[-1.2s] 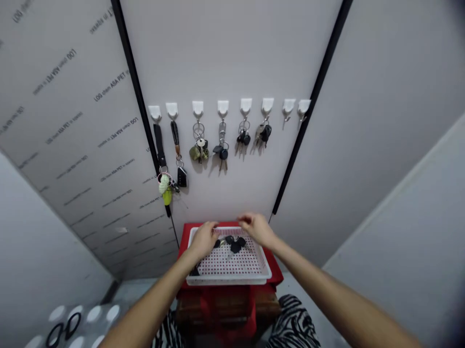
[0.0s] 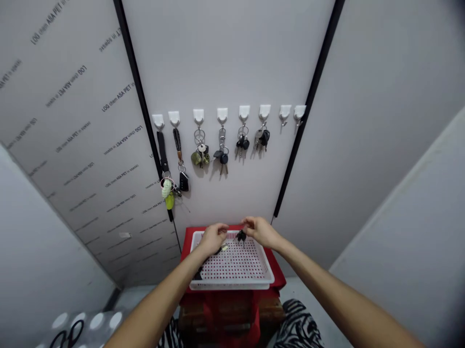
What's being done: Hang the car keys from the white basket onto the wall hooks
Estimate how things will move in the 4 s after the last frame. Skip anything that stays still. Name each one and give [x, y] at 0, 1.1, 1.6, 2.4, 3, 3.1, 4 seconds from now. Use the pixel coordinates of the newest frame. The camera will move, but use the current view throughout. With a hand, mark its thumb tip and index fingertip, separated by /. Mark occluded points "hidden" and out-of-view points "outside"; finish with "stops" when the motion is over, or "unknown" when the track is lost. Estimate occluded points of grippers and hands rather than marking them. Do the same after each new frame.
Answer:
black-headed keys on ring: [241, 235] [284, 137] stops
black car key on ring: [218, 248] [218, 248] [218, 248] [240, 219] [297, 134] [297, 134] [301, 115]
left hand: [225, 234]/[229, 229] [255, 178]/[256, 168] [199, 250]/[206, 244] [229, 231]/[233, 220] [273, 205]/[274, 187] [268, 205]/[269, 187] [214, 149]/[185, 109]
right hand: [246, 230]/[239, 228] [292, 126]/[286, 123] [221, 243]/[216, 240] [244, 209]/[244, 212] [309, 122]/[307, 123] [308, 120]/[306, 122] [221, 151]/[240, 112]

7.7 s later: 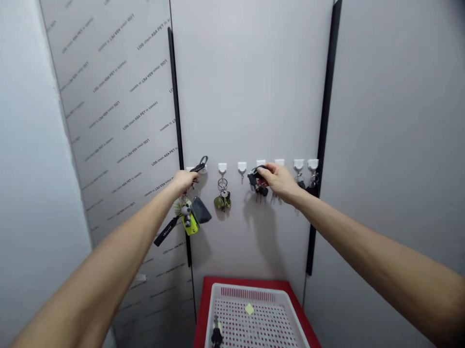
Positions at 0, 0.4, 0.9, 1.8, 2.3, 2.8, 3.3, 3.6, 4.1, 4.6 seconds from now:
keychain with green charms and black strap: [186, 215] [180, 213] [187, 200] [231, 303] stops
black car fob with braided strap: [201, 205] [192, 205] [199, 196] [259, 312] stops
brass key bunch with rings: [222, 198] [222, 198] [222, 198] [222, 198] [225, 195] [213, 163] [243, 305] [256, 319] stops
black keys with metal clip: [256, 179] [255, 184] [249, 193] [273, 341] [273, 341] [273, 341] [273, 341] [273, 341] hidden hidden
small black key bunch: [262, 191] [262, 191] [262, 191] [262, 191] [264, 188] [255, 190] [265, 293] hidden hidden hidden
black and silver key bunch: [281, 184] [281, 184] [281, 184] [281, 184] [281, 184] [281, 184] [281, 184] [281, 184] [289, 176] [274, 257]
black-headed keys on ring: [301, 184] [301, 184] [301, 184] [301, 184] [301, 184] [301, 184] [301, 184] [306, 187] [313, 168] [295, 260]
left hand: [199, 177]/[199, 182] [194, 184]/[197, 183] [200, 162]/[197, 171] [230, 217]/[223, 209] [228, 195]/[228, 196] [217, 164]/[217, 168] [247, 289]/[249, 295] [269, 206]/[262, 199] [280, 170]/[280, 175] [269, 248]/[265, 257]
right hand: [258, 170]/[255, 173] [257, 176]/[256, 179] [251, 186]/[250, 190] [266, 208]/[263, 202] [269, 183]/[266, 186] [258, 178]/[256, 179] [260, 271]/[257, 275] [302, 190]/[307, 181] [313, 164]/[309, 166] [283, 251]/[280, 257]

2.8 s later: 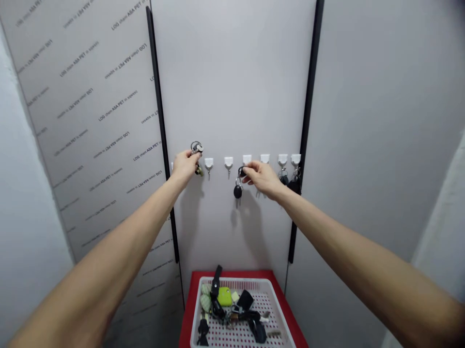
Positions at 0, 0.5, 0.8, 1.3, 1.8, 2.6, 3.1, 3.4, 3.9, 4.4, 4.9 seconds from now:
brass key bunch with rings: [197, 158] [228, 297] [241, 309] [241, 309] [241, 309] hidden hidden hidden hidden hidden hidden
small black key bunch: [239, 185] [247, 284] hidden hidden hidden hidden hidden hidden hidden hidden hidden
black and silver key bunch: [266, 179] [266, 179] [266, 179] [274, 170] [258, 250] hidden hidden hidden hidden hidden hidden
black-headed keys on ring: [284, 179] [284, 179] [288, 181] [295, 162] [273, 252] hidden hidden hidden hidden hidden hidden
black car key on ring: [294, 184] [294, 184] [294, 184] [294, 184] [294, 184] [305, 171] [268, 257] [258, 298] hidden hidden hidden
left hand: [203, 158]/[202, 163] [233, 282]/[235, 287] [254, 200]/[249, 194] [266, 165]/[265, 170] [254, 240]/[250, 250] [239, 337]/[242, 339] [238, 326]/[238, 330] [247, 327]/[238, 325] [242, 336]/[238, 337] outside [227, 270]/[208, 221]
right hand: [244, 172]/[242, 174] [245, 263]/[242, 268] [286, 184]/[290, 175] [296, 158]/[293, 161] [267, 243]/[264, 249] [303, 169]/[301, 172] [271, 251]/[267, 253] [259, 314]/[253, 301] [264, 332]/[258, 324] outside/[263, 347] [253, 266]/[264, 226]

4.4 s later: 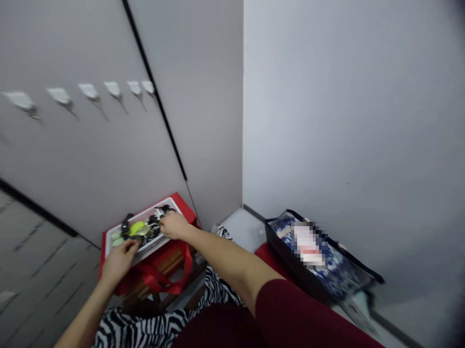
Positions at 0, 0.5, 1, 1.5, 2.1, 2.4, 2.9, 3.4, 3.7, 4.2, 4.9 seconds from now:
left hand: [139, 244]/[140, 246] [57, 189]/[25, 163] outside [83, 215]/[67, 198] [120, 254]/[128, 246] [120, 256]/[128, 246] [43, 196]/[64, 218] outside/[7, 155] [26, 153]/[62, 181] [137, 240]/[137, 244] [138, 251]/[141, 245]
right hand: [162, 229]/[163, 229] [104, 180]/[111, 149] [3, 155]/[4, 83] [111, 209]/[102, 187] [144, 237]/[143, 236] [146, 244]/[146, 240] [96, 178]/[110, 201] [36, 101]/[51, 144] [72, 145]/[87, 175] [161, 238]/[154, 230] [151, 238]/[149, 238]

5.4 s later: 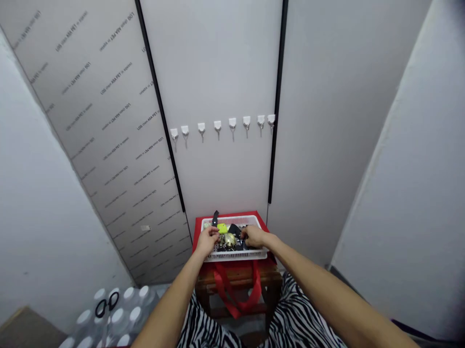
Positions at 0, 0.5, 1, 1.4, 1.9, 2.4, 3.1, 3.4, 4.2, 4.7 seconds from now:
keychain with green charms and black strap: [219, 227] [219, 227] [217, 227] [216, 226] [210, 228] [212, 213] [197, 199] [178, 202] [173, 174] [176, 182]
left hand: [218, 235]/[219, 231] [220, 239]/[221, 236] [209, 233]/[211, 226] [210, 233]/[213, 227] [204, 233]/[204, 223] [210, 205]/[210, 201] [195, 180]/[197, 187] unknown
right hand: [248, 243]/[241, 241] [248, 218]/[246, 215] [222, 229]/[220, 224] [215, 231]/[217, 225] [208, 221]/[209, 223] [207, 197]/[207, 197] [189, 170]/[188, 176] [179, 162]/[182, 163] [167, 139]/[173, 141] [166, 148]/[174, 148]

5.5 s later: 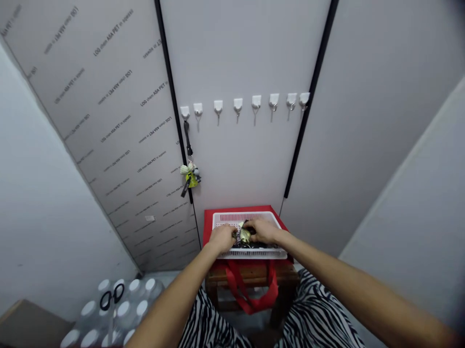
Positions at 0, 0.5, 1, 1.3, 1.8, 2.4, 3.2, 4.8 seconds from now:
brass key bunch with rings: [240, 236] [235, 229] [235, 222] [228, 215] [232, 211] [231, 204] [209, 142] [202, 141]
left hand: [233, 240]/[239, 232] [233, 234]/[236, 225] [233, 220]/[235, 220] [228, 205]/[229, 206] [233, 197]/[232, 201] [229, 199]/[226, 201] [204, 143]/[205, 136] [239, 236]/[239, 227]
right hand: [252, 239]/[244, 232] [243, 218]/[243, 219] [244, 198]/[247, 198] [247, 189]/[250, 190] [243, 189]/[242, 186] [240, 190]/[238, 195] [207, 123]/[208, 125] [247, 230]/[246, 227]

